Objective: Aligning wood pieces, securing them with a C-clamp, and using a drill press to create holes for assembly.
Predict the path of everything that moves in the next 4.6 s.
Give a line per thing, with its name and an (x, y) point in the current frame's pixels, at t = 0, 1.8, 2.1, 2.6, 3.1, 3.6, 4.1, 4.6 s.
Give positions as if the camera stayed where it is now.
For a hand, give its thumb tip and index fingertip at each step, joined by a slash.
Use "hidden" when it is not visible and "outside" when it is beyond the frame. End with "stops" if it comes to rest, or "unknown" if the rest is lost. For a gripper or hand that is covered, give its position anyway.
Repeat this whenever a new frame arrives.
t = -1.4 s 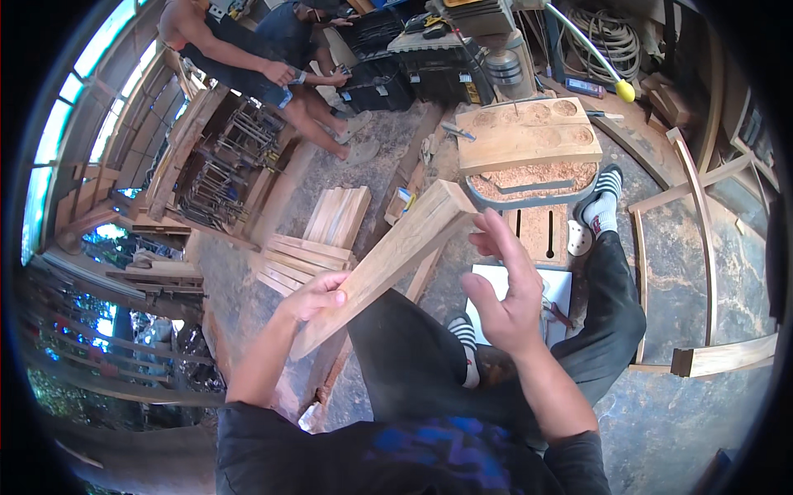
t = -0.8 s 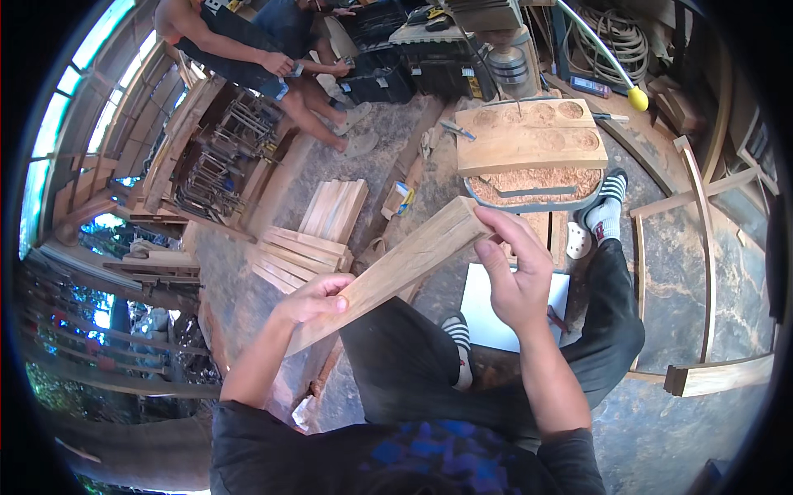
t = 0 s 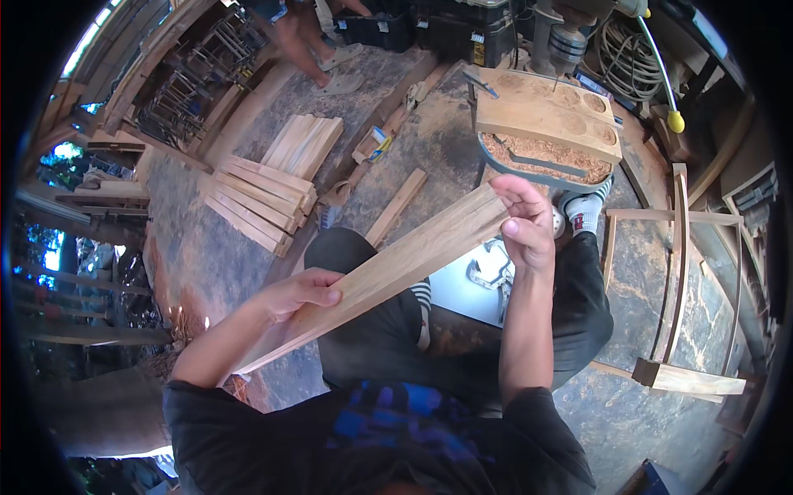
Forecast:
pair of long wooden slats: (387, 272) (335, 224) (342, 234) (345, 235) (345, 238) (345, 231) stops
locking C-clamp pliers: (492, 270) (461, 260) (450, 241) (451, 225) (445, 225) (435, 223) (431, 227) (433, 232)
left hand: (339, 294)/(361, 292) (346, 193)/(355, 195) (363, 192)/(366, 197) (366, 204)/(371, 207) stops
right hand: (505, 230)/(496, 179) (459, 304)/(449, 290) (456, 287)/(448, 266) (449, 266)/(445, 247) (438, 267)/(440, 249) (441, 271)/(443, 253) stops

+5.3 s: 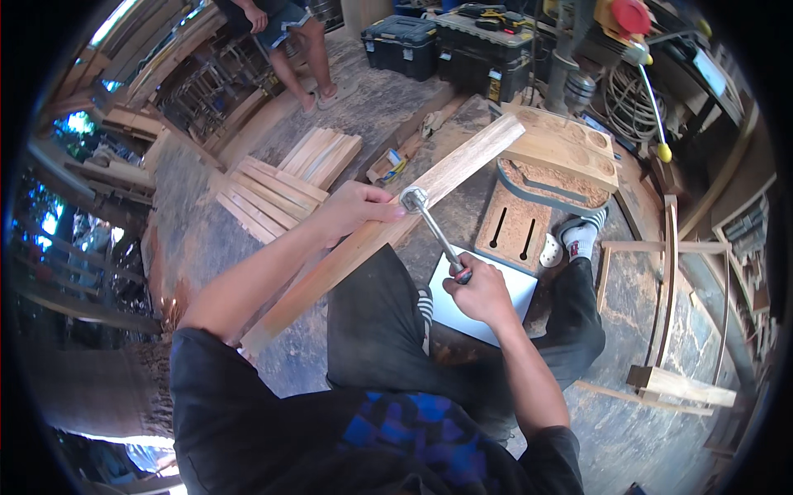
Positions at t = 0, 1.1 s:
pair of long wooden slats: (388, 226) (428, 189)
locking C-clamp pliers: (445, 245) (475, 226)
left hand: (399, 214)/(397, 213) (449, 203)/(421, 182)
right hand: (454, 283)/(459, 275) (477, 277)/(485, 251)

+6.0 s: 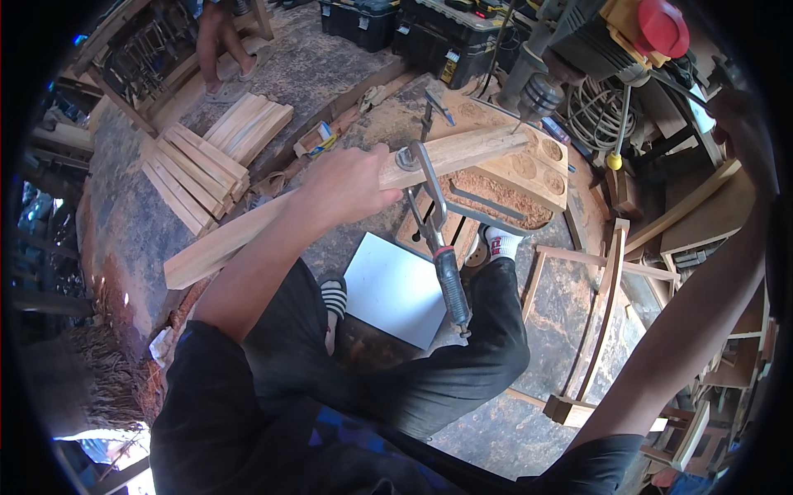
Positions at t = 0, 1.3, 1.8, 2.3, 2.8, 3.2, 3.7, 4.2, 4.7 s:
pair of long wooden slats: (359, 183) (356, 184) (354, 185) (354, 184) (353, 187) (352, 184) (343, 192) (339, 172) (323, 259)
locking C-clamp pliers: (437, 241) (438, 241) (439, 239) (438, 239) (439, 238) (437, 234) (437, 239) (431, 232) (369, 341)
drill press feed handle with yellow knobs: (644, 80) (647, 88) (646, 89) (656, 96) (644, 90) (637, 74) (635, 160) stops
left hand: (393, 193)/(371, 168) (393, 194)/(370, 168) (393, 195)/(370, 168) (393, 195)/(372, 169) (394, 197)/(373, 169) (394, 195)/(374, 167) (392, 197)/(373, 165) (388, 187)/(374, 152) (336, 288)/(323, 246)
right hand: (726, 107)/(719, 110) (613, 138)/(607, 133) (603, 122)/(597, 121) (608, 97)/(602, 98) (602, 111)/(601, 113) (710, 65)/(711, 62) (619, 238)/(614, 214) (428, 281)/(423, 285) (391, 393)/(368, 353)

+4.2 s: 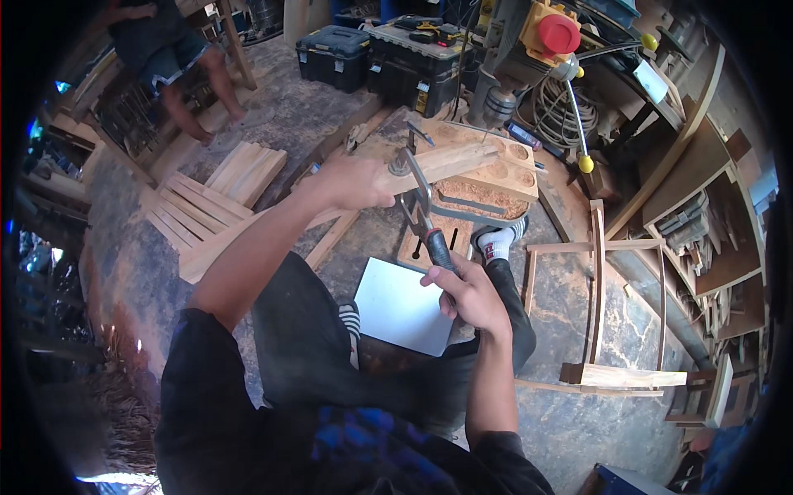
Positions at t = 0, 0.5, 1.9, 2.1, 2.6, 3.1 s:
pair of long wooden slats: (347, 194) (342, 266) (377, 338) stops
locking C-clamp pliers: (429, 229) (390, 332) (432, 336) (408, 317) stops
left hand: (388, 202)/(372, 176) (356, 291)/(339, 258) (430, 336)/(435, 330) (415, 323)/(418, 318) (412, 310)/(411, 309) (411, 317)/(409, 314)
right hand: (433, 268)/(429, 276) (417, 371)/(390, 346) (430, 350)/(441, 328) (416, 323)/(423, 310) (427, 291)/(420, 315) (428, 305)/(421, 321)

